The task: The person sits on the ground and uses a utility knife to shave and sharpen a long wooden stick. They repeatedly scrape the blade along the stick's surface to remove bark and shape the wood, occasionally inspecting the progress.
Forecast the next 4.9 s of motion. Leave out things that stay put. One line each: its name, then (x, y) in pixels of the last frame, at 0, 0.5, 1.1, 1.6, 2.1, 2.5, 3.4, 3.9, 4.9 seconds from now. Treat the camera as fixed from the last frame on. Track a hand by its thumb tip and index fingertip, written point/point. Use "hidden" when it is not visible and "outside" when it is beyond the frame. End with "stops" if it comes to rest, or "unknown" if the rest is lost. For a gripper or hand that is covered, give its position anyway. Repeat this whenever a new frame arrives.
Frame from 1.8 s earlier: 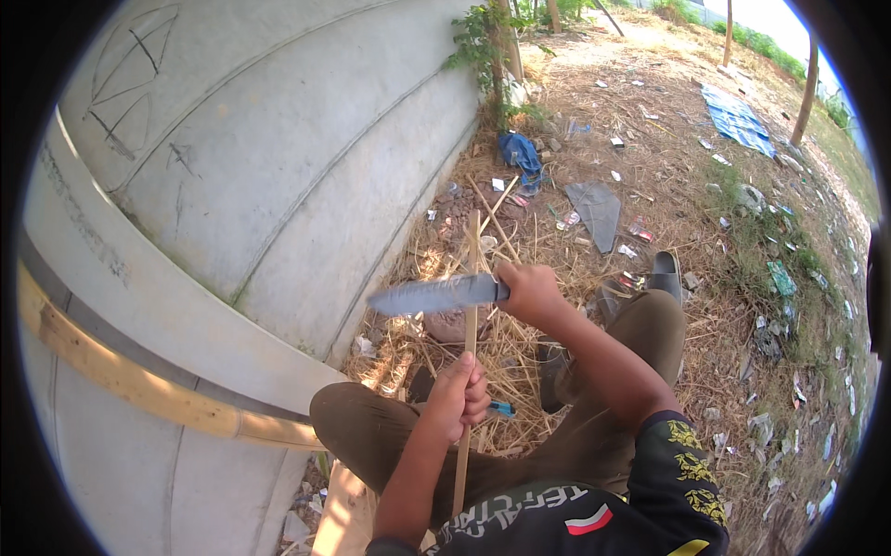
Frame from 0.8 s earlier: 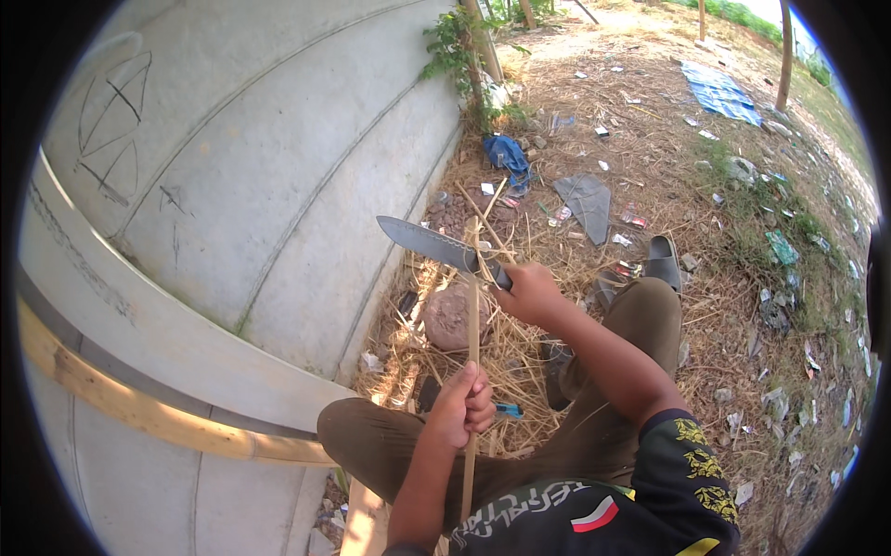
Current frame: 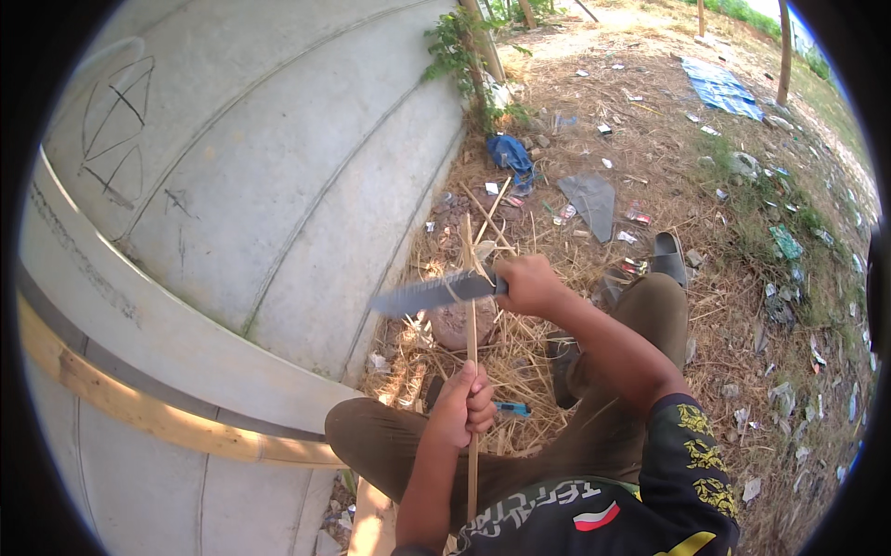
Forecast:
long bamboo stick: (472, 354) (464, 355) (479, 355) (464, 365) (462, 364) (456, 364) stops
large black knife: (462, 288) (462, 258) (573, 241) (569, 208) (555, 238) (552, 250) (496, 269) (437, 296) (462, 258)
left hand: (462, 356)/(472, 383) (459, 361)/(466, 389) (481, 367)/(494, 381) (455, 356)/(484, 365) (453, 354)/(481, 362) (446, 350)/(465, 363) (439, 350)/(451, 383) (438, 352)/(451, 389) (442, 350)/(458, 388)
right hand: (499, 293)/(508, 284) (502, 294)/(517, 296) (563, 227)/(571, 233) (551, 217)/(549, 242) (552, 225)/(546, 252) (542, 228)/(542, 249) (491, 286)/(512, 294) (481, 311)/(498, 297) (490, 283)/(507, 282)

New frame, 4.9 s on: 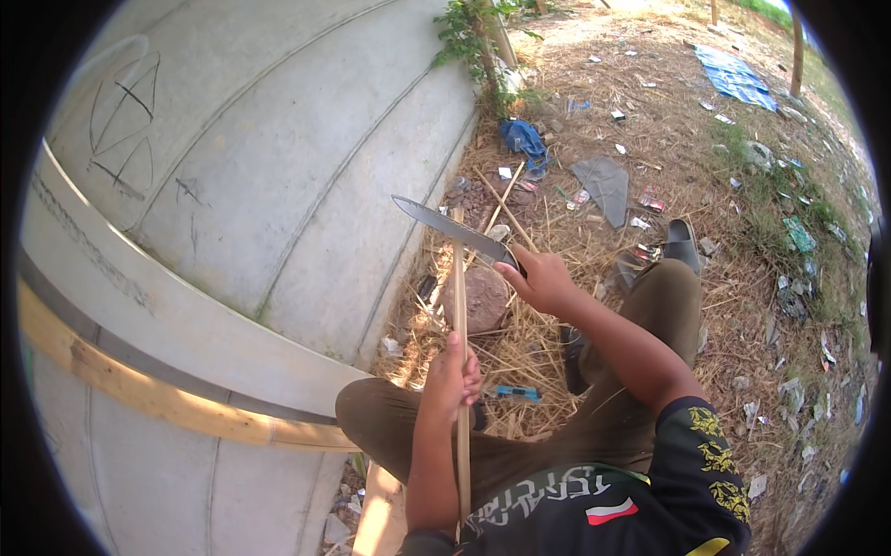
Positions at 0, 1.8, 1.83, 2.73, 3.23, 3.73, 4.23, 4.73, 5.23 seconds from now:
long bamboo stick: (461, 350) (442, 282) (448, 275) (500, 159) (423, 270) (356, 327) (332, 389) (333, 356) (353, 365)
large black knife: (473, 240) (478, 235) (477, 231) (534, 190) (469, 235) (441, 252) (498, 224) (496, 227) (480, 234)
left hand: (453, 332)/(467, 370) (486, 288)/(466, 267) (492, 284)/(470, 261) (525, 183)/(443, 141) (342, 222)/(351, 164) (173, 337)/(254, 397) (152, 414)/(240, 448) (192, 372)/(259, 422) (232, 396)/(260, 383)
right hand: (502, 265)/(518, 265) (481, 298)/(486, 299) (485, 294)/(490, 299) (527, 236)/(508, 246) (490, 288)/(481, 285) (495, 303)/(475, 322) (523, 265)/(497, 291) (523, 263)/(499, 293) (511, 274)/(493, 305)

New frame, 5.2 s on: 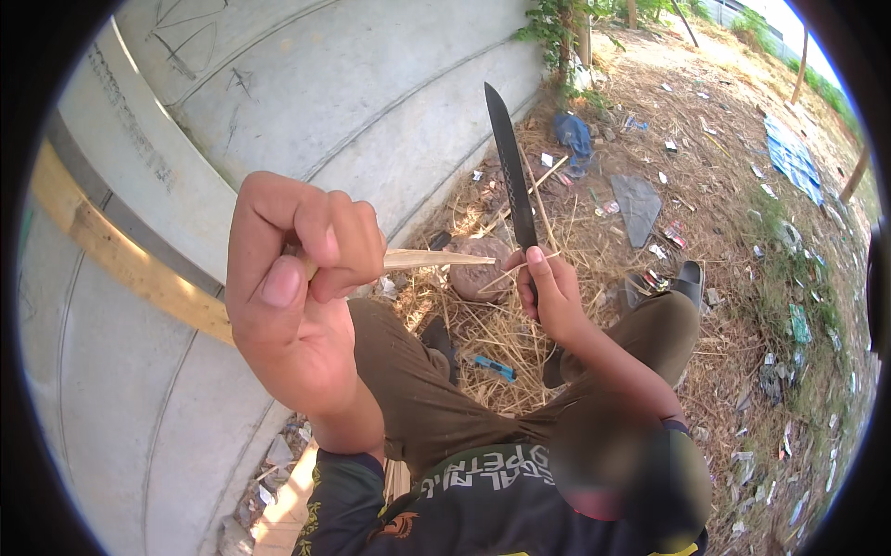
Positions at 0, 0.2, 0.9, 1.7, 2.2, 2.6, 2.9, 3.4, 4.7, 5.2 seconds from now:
long bamboo stick: (411, 259) (388, 234) (438, 248) (479, 240) (499, 229) (523, 231) (524, 207) (524, 195) (548, 218) (516, 181)
large black knife: (519, 202) (489, 202) (540, 206) (501, 276) (522, 251) (540, 243) (742, 267) (704, 219) (564, 239) (530, 220)
left hand: (278, 254)/(304, 254) (284, 202)/(302, 160) (393, 176)/(364, 154) (452, 203)/(437, 176) (473, 158)/(452, 137) (532, 132)/(516, 115) (545, 90)/(525, 74) (536, 73)/(518, 57) (554, 108)/(533, 87) (492, 91)/(475, 64)
right hand: (536, 247)/(508, 271) (518, 251)/(494, 281) (593, 292)/(542, 351) (548, 357)/(506, 378) (577, 327)/(529, 363) (603, 311)/(544, 351) (710, 328)/(623, 322) (704, 289)/(636, 299) (586, 251)/(578, 316) (557, 254)/(540, 309)

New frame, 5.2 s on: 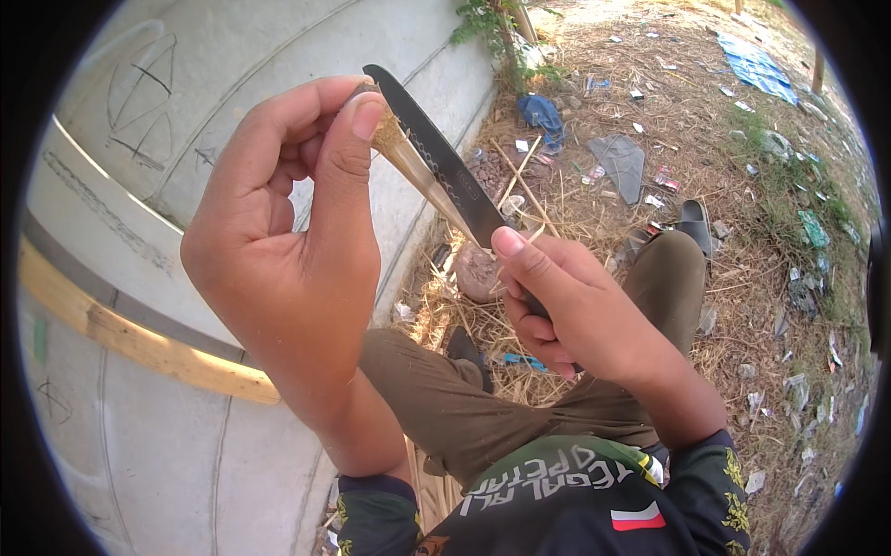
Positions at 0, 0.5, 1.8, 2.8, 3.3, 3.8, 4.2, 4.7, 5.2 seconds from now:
long bamboo stick: (422, 178) (417, 201) (366, 204) (332, 186) (354, 194) (355, 208) (368, 170) (366, 225) (359, 306)
large black knife: (473, 208) (478, 209) (413, 214) (435, 217) (508, 292) (479, 274) (463, 244) (526, 277) (530, 277)
left hand: (367, 109)/(347, 91) (374, 119)/(351, 97) (292, 134)/(279, 115) (226, 145)/(222, 131) (204, 156)/(207, 154) (199, 170)/(187, 176) (262, 98)/(256, 101) (214, 211)/(210, 206) (201, 384)/(198, 380)
right hand: (507, 233)/(513, 291) (502, 225)/(510, 295) (434, 248)/(453, 275) (449, 224)/(455, 264) (505, 292)/(523, 307) (476, 285)/(484, 305) (471, 255)/(479, 285) (522, 282)/(521, 305) (533, 362)/(533, 353)

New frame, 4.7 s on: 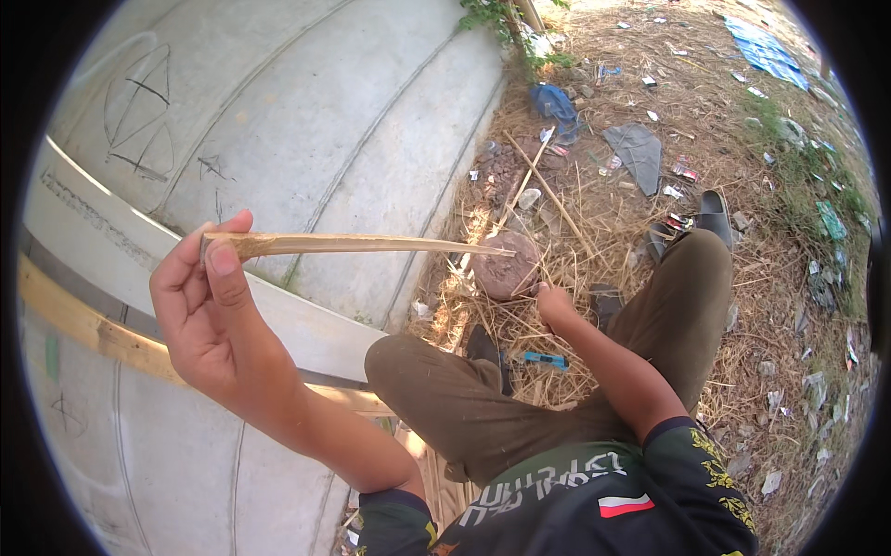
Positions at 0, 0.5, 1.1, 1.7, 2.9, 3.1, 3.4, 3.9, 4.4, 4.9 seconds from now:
long bamboo stick: (376, 243) (375, 317) (406, 361) (514, 355) (522, 300) (525, 292) (517, 253) (484, 265) (488, 254) (520, 266)
blue utility knife: (543, 359) (541, 356) (537, 345) (539, 277) (498, 208) (498, 198) (513, 224) (508, 350) (516, 347) (534, 301)
left hand: (208, 240)/(205, 232) (215, 404)/(212, 399) (300, 471)/(290, 465) (446, 476)/(445, 464) (544, 439)/(519, 458) (545, 436)/(533, 461) (531, 397)/(520, 413) (533, 357)/(523, 364) (527, 356)/(523, 366) (533, 368)/(528, 374)
right hand: (542, 280)/(542, 304) (554, 360)/(554, 352) (554, 355)/(557, 356) (565, 255)/(545, 269) (520, 190)/(518, 204) (528, 176)/(516, 190) (539, 186)/(537, 191) (535, 342)/(544, 336) (543, 333)/(548, 333) (555, 294)/(559, 296)

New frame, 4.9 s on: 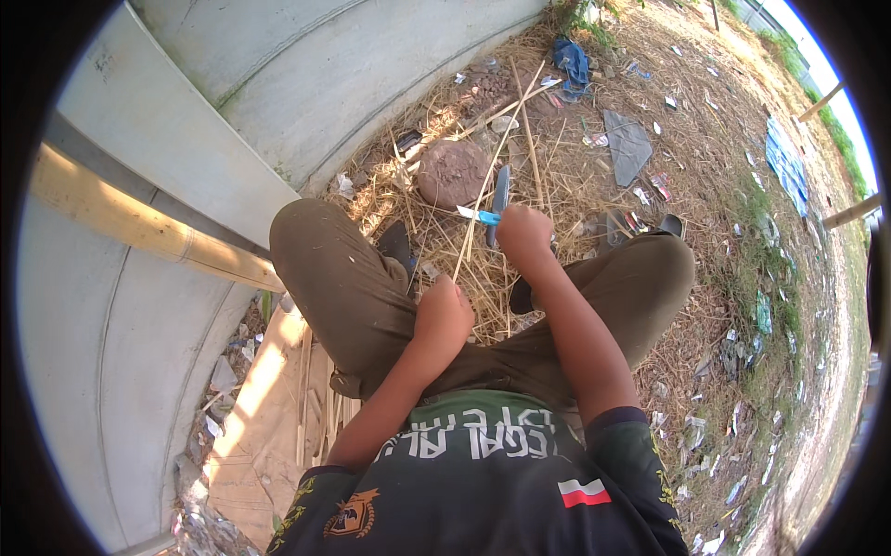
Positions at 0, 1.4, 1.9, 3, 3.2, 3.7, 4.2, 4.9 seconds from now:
long bamboo stick: (490, 177) (454, 219) (434, 232) (506, 143) (518, 140) (507, 204) (440, 219) (392, 177)
blue utility knife: (491, 218) (571, 118) (470, 218) (502, 269) (512, 247) (602, 109) (542, 163) (482, 290)
left hand: (459, 287)/(451, 292) (344, 410)/(346, 415) (379, 382)/(383, 407) (469, 333)/(472, 368) (464, 331)/(467, 370) (385, 399)/(382, 432) (364, 356)/(389, 377) (325, 256)/(330, 260)
right hand: (504, 222)/(506, 226) (551, 142)/(570, 149) (472, 225)/(485, 228) (492, 248)/(500, 247) (503, 229)/(510, 225) (602, 125)/(604, 132) (520, 171)/(533, 181) (484, 239)/(501, 232)

